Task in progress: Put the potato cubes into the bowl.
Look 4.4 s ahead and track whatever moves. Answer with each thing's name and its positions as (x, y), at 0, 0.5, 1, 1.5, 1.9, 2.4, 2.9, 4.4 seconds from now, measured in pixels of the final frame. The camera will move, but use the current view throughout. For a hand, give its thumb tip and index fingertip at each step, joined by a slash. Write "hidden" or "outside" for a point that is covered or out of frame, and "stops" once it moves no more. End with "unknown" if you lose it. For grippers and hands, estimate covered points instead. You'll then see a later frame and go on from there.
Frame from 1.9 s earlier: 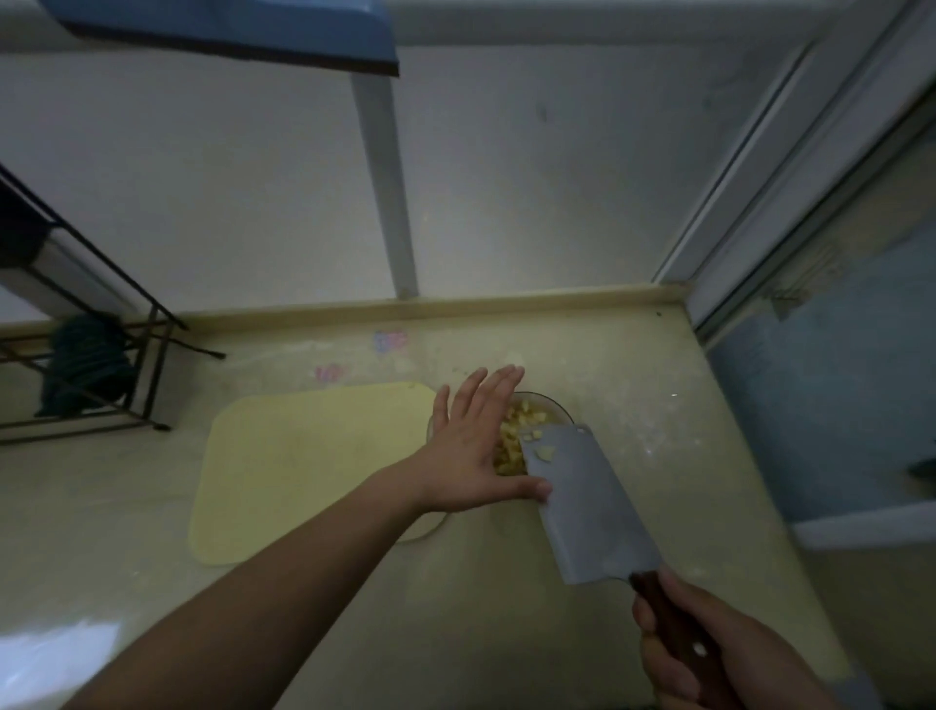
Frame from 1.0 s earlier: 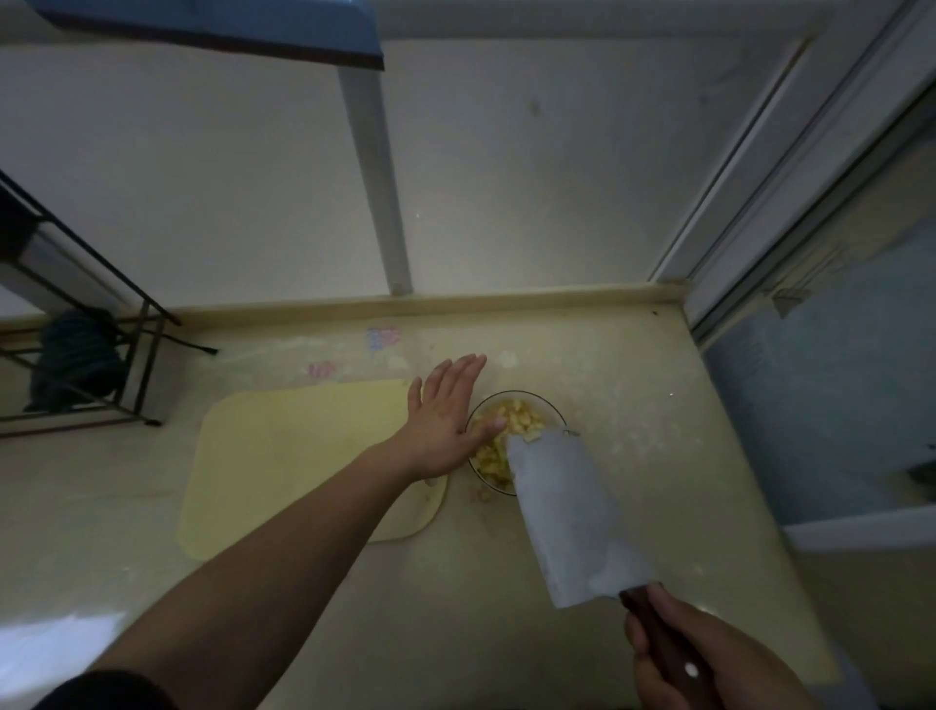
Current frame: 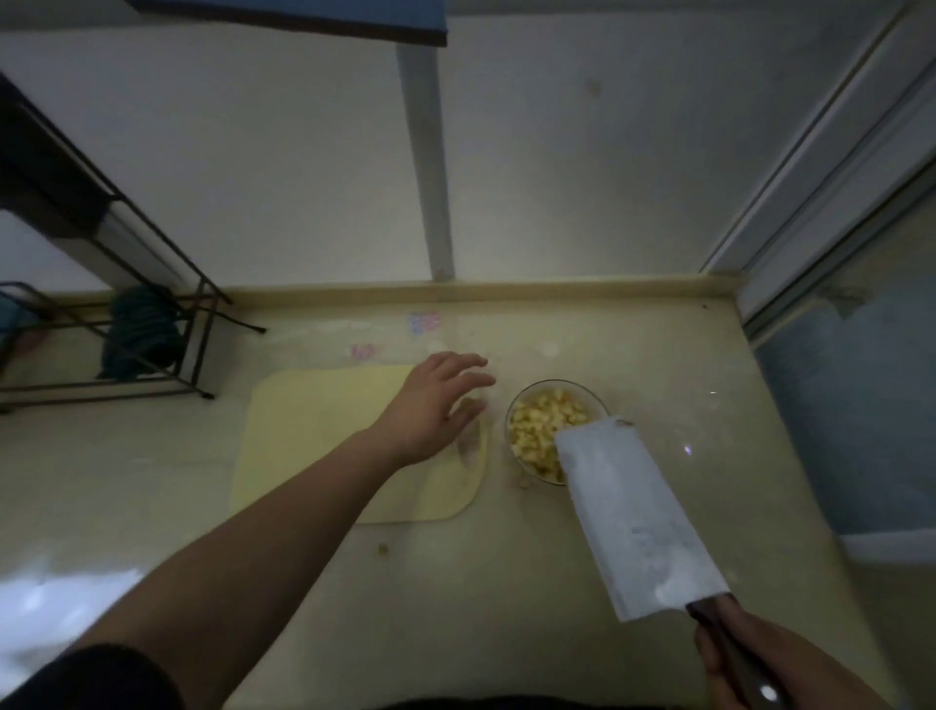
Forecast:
cleaver with brown wooden handle: (614, 509) (604, 499) (588, 490) (645, 475) (644, 469) (649, 473) (646, 475) (694, 469)
small potato scraps: (519, 480) (519, 480) (519, 480) (513, 488) (492, 488) (466, 487) (441, 487) (440, 484)
left hand: (485, 404)/(489, 385) (376, 556)/(382, 550) (412, 538)/(413, 533) (530, 499)/(504, 432) (527, 480)/(503, 466) (512, 478)/(498, 483) (433, 467)/(430, 465) (601, 531)/(606, 500)

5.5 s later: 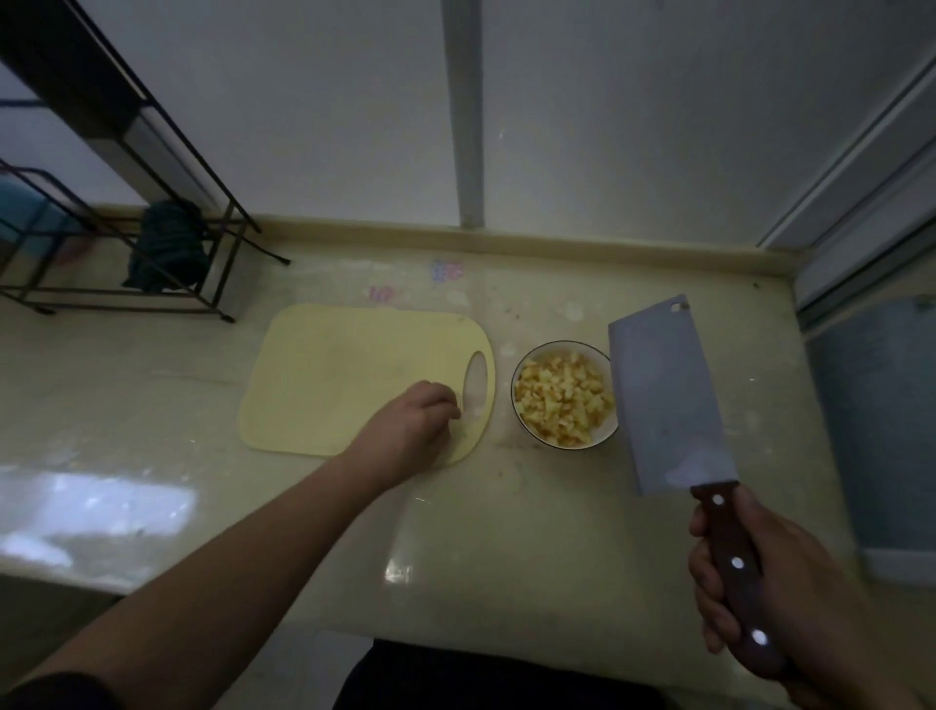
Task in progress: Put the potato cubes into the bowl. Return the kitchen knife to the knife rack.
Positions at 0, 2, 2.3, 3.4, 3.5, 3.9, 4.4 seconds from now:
cleaver with brown wooden handle: (679, 427) (605, 476) (615, 483) outside outside hidden outside
left hand: (443, 424)/(451, 420) (537, 405)/(536, 382) (538, 407)/(541, 377) outside outside unknown
right hand: (719, 485)/(682, 532) (659, 577)/(687, 563) unknown

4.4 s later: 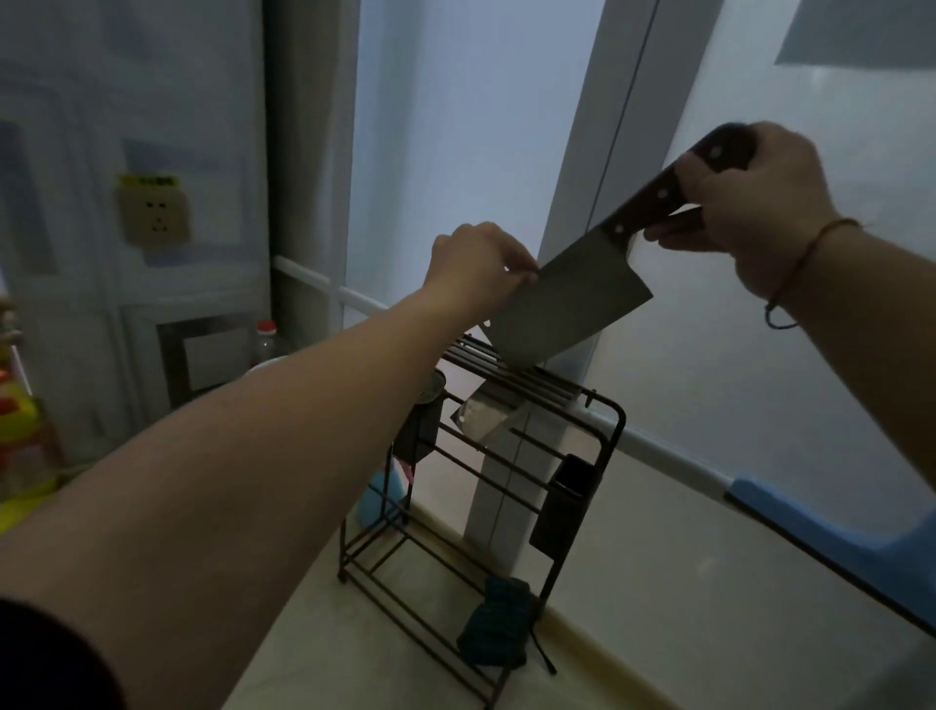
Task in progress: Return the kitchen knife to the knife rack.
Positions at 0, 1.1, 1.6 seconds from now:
cleaver with brown wooden handle: (581, 285) (494, 401) (494, 406)
left hand: (532, 265)/(535, 262) (520, 344)/(511, 333) (516, 351)/(501, 341)
right hand: (678, 162)/(693, 155) (516, 306)/(531, 297) (503, 335)/(523, 313)

